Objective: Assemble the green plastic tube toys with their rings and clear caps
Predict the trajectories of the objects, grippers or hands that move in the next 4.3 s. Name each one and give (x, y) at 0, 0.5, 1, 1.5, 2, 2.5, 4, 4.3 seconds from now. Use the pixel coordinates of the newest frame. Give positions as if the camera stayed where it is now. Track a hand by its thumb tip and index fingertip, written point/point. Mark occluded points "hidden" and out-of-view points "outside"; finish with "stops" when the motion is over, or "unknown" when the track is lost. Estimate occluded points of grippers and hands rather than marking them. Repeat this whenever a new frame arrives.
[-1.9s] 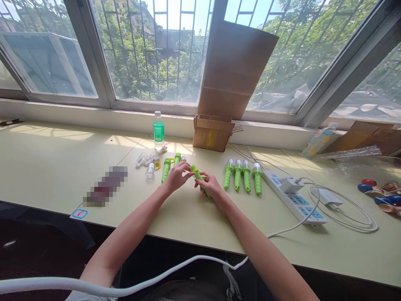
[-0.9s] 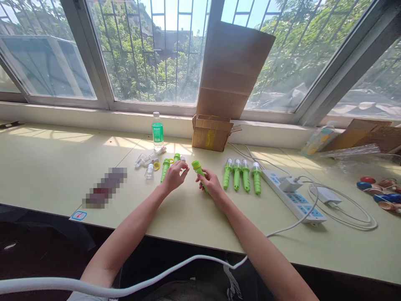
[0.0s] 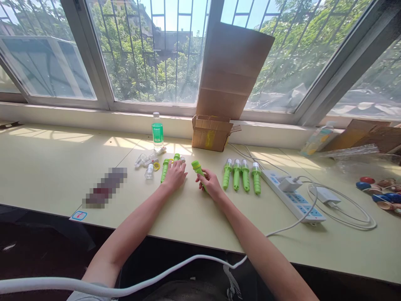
small white plastic insert: (183, 158) hidden hidden hidden hidden (190, 166) stops
left hand: (187, 173)/(186, 167) (189, 172)/(188, 164) (189, 173)/(188, 164) (189, 173)/(189, 167) (189, 173)/(189, 162) (188, 172)/(190, 171) (188, 165)/(185, 158) (189, 166)/(188, 162)

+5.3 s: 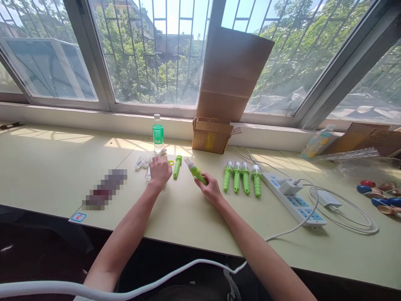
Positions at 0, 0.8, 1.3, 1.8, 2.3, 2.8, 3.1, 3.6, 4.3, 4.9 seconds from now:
small white plastic insert: (189, 162) (188, 161) (188, 162) (187, 165) (187, 167) stops
clear plastic cap: (148, 175) (159, 164) (167, 156) (177, 158) (183, 163) stops
left hand: (168, 165)/(167, 161) (158, 162)/(156, 154) (175, 157)/(168, 149) (179, 159)/(172, 152) (185, 163)/(179, 157) (187, 166)/(183, 163) stops

